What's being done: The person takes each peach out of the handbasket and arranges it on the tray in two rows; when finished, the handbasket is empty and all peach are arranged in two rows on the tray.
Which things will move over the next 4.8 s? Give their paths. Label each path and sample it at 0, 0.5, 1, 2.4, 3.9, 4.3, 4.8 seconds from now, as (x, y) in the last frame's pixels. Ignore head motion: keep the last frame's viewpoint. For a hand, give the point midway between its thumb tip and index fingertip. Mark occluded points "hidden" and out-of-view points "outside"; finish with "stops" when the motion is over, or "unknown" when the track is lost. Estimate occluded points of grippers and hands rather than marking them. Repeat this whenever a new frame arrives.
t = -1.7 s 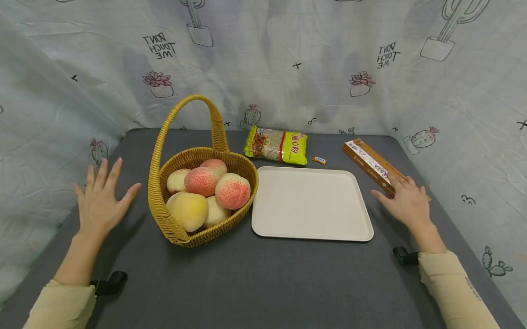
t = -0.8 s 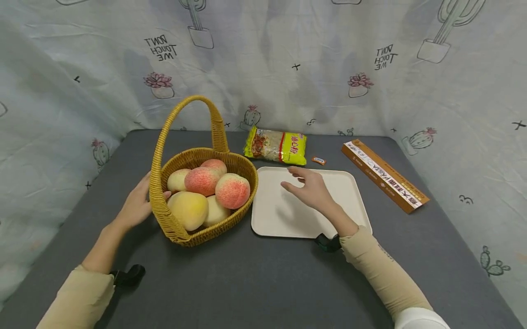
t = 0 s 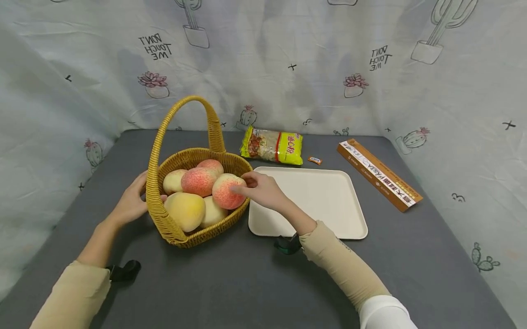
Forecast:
pink and cream peach: (229, 191) (229, 191) (229, 190) (274, 162) (264, 168) stops
right hand: (233, 184) (228, 192) (227, 190) (275, 158) (261, 165) stops

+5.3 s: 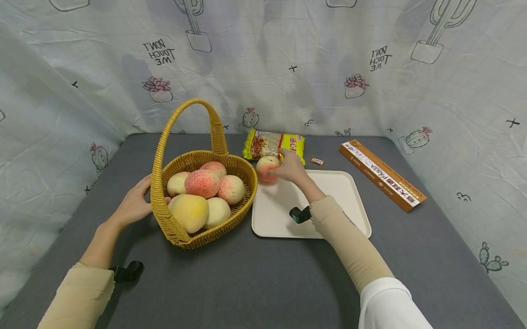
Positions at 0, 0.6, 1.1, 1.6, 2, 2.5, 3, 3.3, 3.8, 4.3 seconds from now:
yellow peach: (190, 213) (190, 213) (190, 213) (190, 213) (189, 213) (189, 213) (199, 202) (211, 195) (245, 182) (277, 169)
right hand: (270, 161) (243, 164) (200, 206) (185, 212) (182, 215) (183, 214) (197, 204) (211, 195) (245, 182) (280, 170)

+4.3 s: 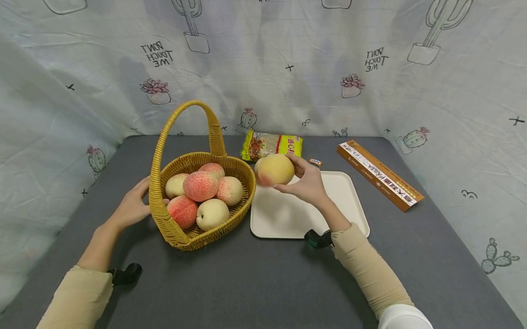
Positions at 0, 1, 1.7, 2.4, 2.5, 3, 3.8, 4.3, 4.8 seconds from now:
yellow peach: (276, 170) (294, 169) (292, 175) (298, 173) (297, 174) (292, 174) stops
right hand: (278, 170) (295, 167) (296, 171) (299, 169) (299, 172) (294, 172) (293, 163) (251, 160) (211, 180)

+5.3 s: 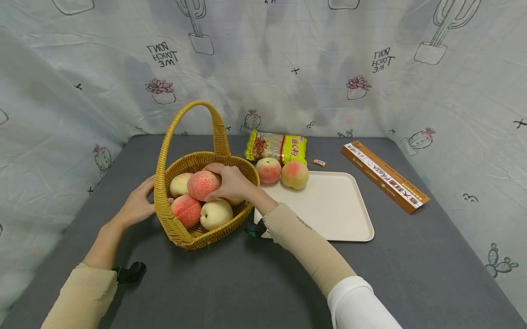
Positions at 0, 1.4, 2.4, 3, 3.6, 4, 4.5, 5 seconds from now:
reddish pink peach: (204, 186) (234, 172) (277, 169) (306, 164) (325, 165) (324, 170) (321, 173) (322, 176)
right hand: (200, 184) (234, 171) (278, 167) (308, 164) (327, 164) (325, 170) (322, 172) (324, 179)

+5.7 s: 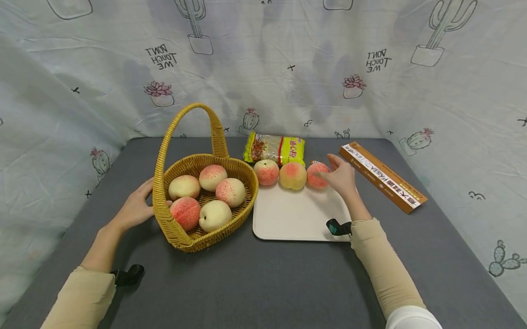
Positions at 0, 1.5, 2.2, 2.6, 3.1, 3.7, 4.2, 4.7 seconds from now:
pink speckled cream peach: (231, 192) (229, 192) (232, 186) (240, 176) (257, 172) (283, 166) (307, 164) (326, 165)
right hand: (319, 163) (221, 194) (226, 185) (236, 174) (256, 170) (286, 162) (311, 161) (330, 162)

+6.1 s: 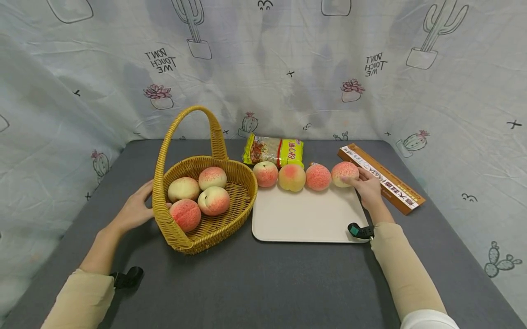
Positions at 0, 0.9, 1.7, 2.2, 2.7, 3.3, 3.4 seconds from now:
right hand: (348, 171) (349, 177) (351, 169) (328, 158) (291, 171) (243, 188) (236, 191)

